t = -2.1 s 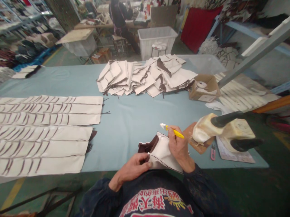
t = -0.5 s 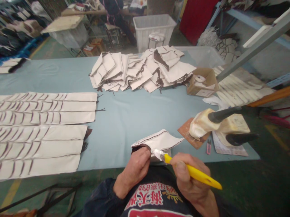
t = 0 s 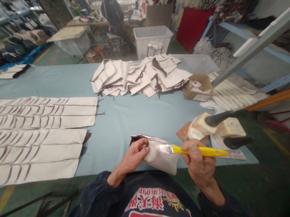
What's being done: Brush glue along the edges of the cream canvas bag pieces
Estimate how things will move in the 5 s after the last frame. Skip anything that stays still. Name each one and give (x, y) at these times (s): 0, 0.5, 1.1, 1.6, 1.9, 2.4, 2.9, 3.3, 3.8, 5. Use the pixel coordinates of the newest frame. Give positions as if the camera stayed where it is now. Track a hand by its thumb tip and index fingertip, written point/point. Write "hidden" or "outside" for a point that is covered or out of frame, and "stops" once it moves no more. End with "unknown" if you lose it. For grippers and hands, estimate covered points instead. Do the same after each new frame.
yellow-handled glue brush: (190, 151) (186, 147) (173, 146) (179, 156) (168, 144) (168, 146) (195, 154) (186, 172) (188, 161) (175, 144)
bunch of cream canvas bag pieces with brown lining: (158, 155) (165, 166) (163, 165) (162, 164) (160, 162) (158, 160) (152, 144) (148, 138) (149, 138) (145, 140)
left hand: (153, 147)/(147, 149) (155, 151)/(153, 153) (153, 152)/(153, 150) (151, 150)/(151, 147) (153, 150)/(154, 146) (153, 150)/(154, 148) (147, 160)/(153, 164) (146, 156)/(152, 160) (148, 154)/(154, 158) (146, 156)/(145, 165)
right hand: (191, 144)/(183, 152) (181, 145)/(175, 149) (171, 145)/(168, 151) (176, 153)/(172, 158) (166, 143)/(161, 147) (166, 143)/(162, 148) (188, 149)/(181, 153) (177, 162)/(174, 171) (179, 156)/(173, 163) (176, 136)/(171, 147)

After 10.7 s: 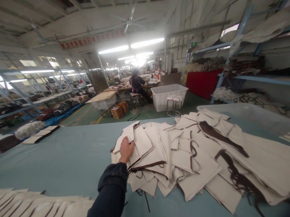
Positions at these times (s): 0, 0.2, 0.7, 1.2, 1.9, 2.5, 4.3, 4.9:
bunch of cream canvas bag pieces with brown lining: (126, 140) (126, 139) (107, 151) hidden hidden hidden hidden hidden
left hand: (131, 142)/(128, 138) (128, 140)/(129, 141) (105, 137)/(110, 139) outside unknown

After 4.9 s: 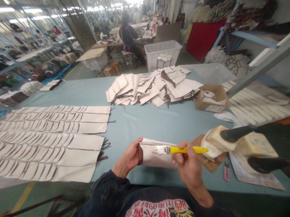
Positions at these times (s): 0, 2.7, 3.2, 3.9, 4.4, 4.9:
yellow-handled glue brush: (180, 150) (234, 162) (240, 166) (226, 170) (224, 166) (228, 169)
bunch of cream canvas bag pieces with brown lining: (157, 154) (163, 153) (165, 153) (165, 154) stops
left hand: (145, 138)/(154, 141) (156, 148)/(153, 145) (159, 148)/(155, 148) (162, 150)/(157, 149) stops
right hand: (188, 144)/(179, 148) (239, 158)/(230, 158) (245, 162)/(236, 163) (227, 174)/(216, 167) (231, 175)/(215, 163) (226, 174)/(219, 168)

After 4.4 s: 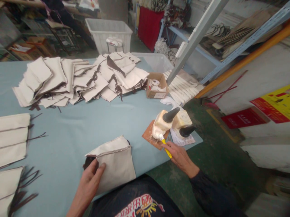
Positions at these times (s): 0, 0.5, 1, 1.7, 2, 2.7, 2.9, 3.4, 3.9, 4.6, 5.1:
yellow-handled glue brush: (166, 146) (167, 149) (163, 143) (167, 144) (170, 143) (174, 148) (162, 146) (118, 171) (103, 186) (96, 193) (99, 182)
bunch of cream canvas bag pieces with brown lining: (112, 165) (111, 165) (110, 164) (110, 165) (110, 164) (110, 164) (111, 166) (105, 178) (100, 192) (101, 197) (99, 197)
left hand: (106, 162)/(106, 159) (105, 162)/(106, 159) (103, 163)/(106, 162) (108, 164)/(110, 164) (110, 163)/(110, 165) (107, 162)/(108, 164) (103, 165)/(109, 162) (89, 183)/(99, 168) (83, 194)/(95, 180) (81, 199)/(93, 184) (78, 196)/(90, 183)
right hand: (170, 151)/(160, 146) (166, 154)/(161, 151) (168, 141)/(164, 140) (171, 143)/(169, 145) (172, 141)/(169, 142) (178, 147)/(175, 147) (164, 143)/(161, 144) (117, 170)/(113, 173) (97, 190)/(97, 191) (94, 197)/(94, 200) (95, 184)/(95, 189)

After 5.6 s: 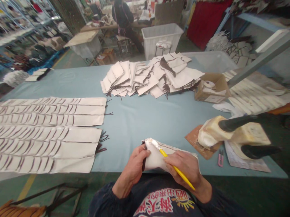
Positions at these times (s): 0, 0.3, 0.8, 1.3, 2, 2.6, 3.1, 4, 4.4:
yellow-handled glue brush: (170, 162) (187, 170) (164, 167) (200, 161) (194, 166) (193, 158) (192, 158) (163, 132) (174, 134)
bunch of cream canvas bag pieces with brown lining: (166, 157) (165, 156) (167, 155) (150, 142) (149, 140) (150, 142) (151, 143) (156, 161) (161, 154)
left hand: (152, 152)/(156, 147) (153, 150)/(156, 146) (154, 152)/(159, 148) (149, 157)/(157, 159) (151, 158)/(156, 164) (153, 161)/(158, 167) (153, 164)/(160, 168) (155, 180)/(167, 183) (157, 158)/(161, 146)
right hand: (168, 162)/(163, 162) (183, 168)/(176, 167) (163, 168)/(156, 169) (202, 153)/(192, 157) (189, 157)/(183, 164) (186, 152)/(181, 160) (187, 151)/(184, 161) (163, 134)/(159, 131) (172, 135)/(168, 132)

